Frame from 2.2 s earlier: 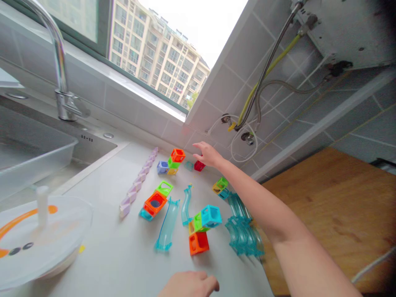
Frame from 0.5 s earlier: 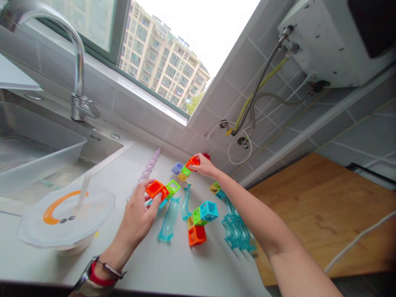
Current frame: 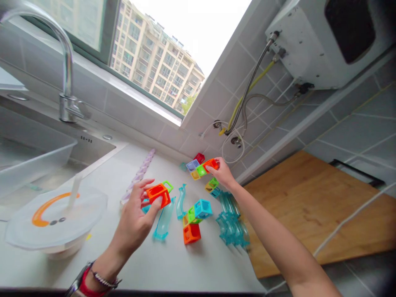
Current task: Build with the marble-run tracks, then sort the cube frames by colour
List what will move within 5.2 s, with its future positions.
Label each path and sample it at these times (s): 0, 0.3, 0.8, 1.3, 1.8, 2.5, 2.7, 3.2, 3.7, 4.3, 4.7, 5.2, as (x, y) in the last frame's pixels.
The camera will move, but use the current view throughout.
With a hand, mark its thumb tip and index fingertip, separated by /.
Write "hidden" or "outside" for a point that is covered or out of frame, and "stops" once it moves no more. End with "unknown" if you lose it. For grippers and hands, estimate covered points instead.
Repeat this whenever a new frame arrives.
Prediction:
orange cube frame: (212, 166) (242, 200) (237, 243) (265, 266) outside hidden outside outside hidden outside outside outside
orange cube frame: (158, 196) (175, 215) (208, 286) (200, 281) outside outside outside outside outside outside outside outside
green, yellow and purple cube cluster: (197, 170) (221, 202) (211, 249) (212, 239) stops
left hand: (162, 197)/(155, 183) (182, 215)/(181, 203) (224, 292)/(219, 250) (231, 293)/(217, 255) outside unknown
right hand: (207, 167)/(212, 162) (237, 201)/(241, 194) (231, 248)/(234, 237) (269, 265)/(261, 254) outside unknown

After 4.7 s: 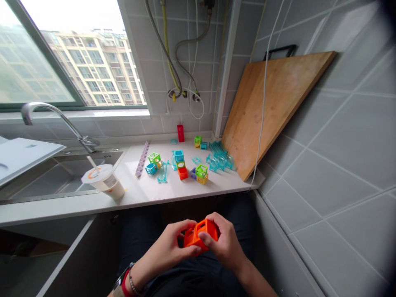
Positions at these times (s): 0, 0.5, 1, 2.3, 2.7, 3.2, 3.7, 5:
orange cube frame: (207, 233) (184, 185) (170, 179) (174, 175) (174, 175) (173, 176) (176, 176) (180, 178)
orange cube frame: (192, 239) (184, 197) (174, 184) (177, 181) (177, 181) (176, 184) (166, 182) (171, 185)
orange cube frame: (183, 173) (183, 173) (183, 173) (187, 174) (195, 164) (198, 165) (185, 173) (185, 175)
left hand: (201, 250)/(202, 230) (184, 194)/(183, 187) (173, 186)/(168, 180) (183, 165)/(186, 154) (162, 152)/(162, 145) (172, 181)/(168, 173) (167, 186)/(171, 173) (177, 185)/(177, 176)
right hand: (199, 235)/(204, 231) (190, 194)/(192, 181) (185, 178)/(184, 168) (186, 178)/(187, 176) (195, 166)/(198, 157) (204, 156)/(197, 159) (185, 170)/(183, 164) (181, 173)/(181, 171)

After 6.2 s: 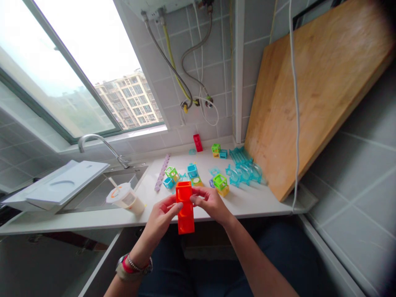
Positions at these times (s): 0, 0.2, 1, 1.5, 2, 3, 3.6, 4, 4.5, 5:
orange cube frame: (185, 210) (185, 211) (186, 211) (185, 211) (184, 205) (192, 144) (200, 150) stops
orange cube frame: (186, 225) (186, 227) (185, 226) (184, 226) (186, 220) (195, 149) (202, 155) stops
orange cube frame: (184, 192) (184, 193) (187, 193) (187, 193) (182, 189) (189, 138) (199, 144) stops
left hand: (183, 202)/(188, 196) (184, 202)/(189, 197) (186, 202)/(189, 197) (186, 202)/(188, 197) (182, 199)/(182, 194) (195, 142)/(193, 141) (202, 148)/(200, 145) (199, 150)/(198, 148) (196, 152)/(196, 148) (192, 158)/(192, 155)
right hand: (190, 198)/(186, 190) (190, 198)/(186, 190) (192, 200)/(188, 193) (192, 200)/(189, 193) (192, 197)/(190, 187) (196, 199)/(193, 198) stops

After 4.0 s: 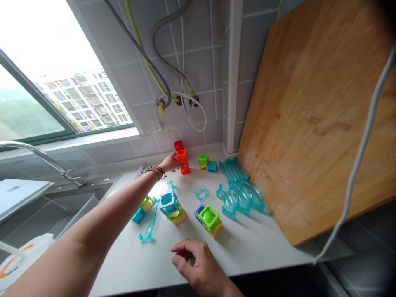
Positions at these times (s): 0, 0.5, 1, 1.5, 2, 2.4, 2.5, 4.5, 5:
orange cube frame: (183, 163) (182, 164) (183, 163) (183, 163) (183, 163) (176, 162) (171, 160) (172, 152) (173, 152)
orange cube frame: (185, 170) (184, 170) (185, 170) (185, 170) (185, 170) (178, 170) (174, 167) hidden hidden
orange cube frame: (181, 156) (179, 157) (181, 156) (181, 156) (181, 156) (174, 153) (169, 151) (170, 145) (171, 145)
clear blue square ring plate: hidden hidden (171, 162) (159, 176) (156, 183) stops
left hand: (183, 162)/(182, 159) (179, 164)/(178, 159) (174, 171)/(174, 167) (160, 178)/(160, 175) (176, 166)/(176, 151) (175, 157)/(176, 151) (170, 155)/(171, 149) (179, 157)/(177, 143) (178, 157)/(176, 142)

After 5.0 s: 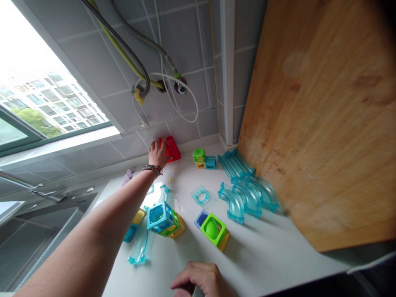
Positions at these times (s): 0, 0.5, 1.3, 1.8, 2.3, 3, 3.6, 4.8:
orange cube frame: (164, 150) (163, 150) (133, 144) outside outside outside outside outside
orange cube frame: hidden hidden (143, 153) outside outside outside outside outside
orange cube frame: (161, 143) (160, 142) (123, 135) outside outside outside outside outside
left hand: (170, 155)/(166, 138) (170, 154)/(167, 138) (130, 145)/(120, 125) unknown

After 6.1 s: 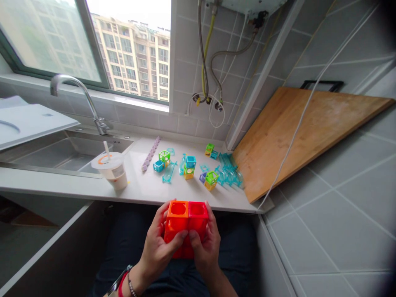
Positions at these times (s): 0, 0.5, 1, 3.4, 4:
orange cube frame: (177, 233) (179, 218) (172, 156) (181, 134) (180, 134)
orange cube frame: (177, 251) (180, 234) (174, 165) hidden hidden
orange cube frame: (178, 214) (180, 200) (171, 144) (180, 130) (180, 130)
red cube frame tower: (197, 227) (196, 214) (186, 153) (187, 135) (187, 135)
left hand: (183, 226)/(173, 202) (186, 210)/(176, 192) (179, 156)/(170, 142) (188, 137)/(185, 136) (185, 138)/(182, 137)
right hand: (193, 231)/(206, 205) (193, 213)/(202, 193) (201, 182)/(210, 166) (185, 192)/(183, 190) (186, 192)/(183, 190)

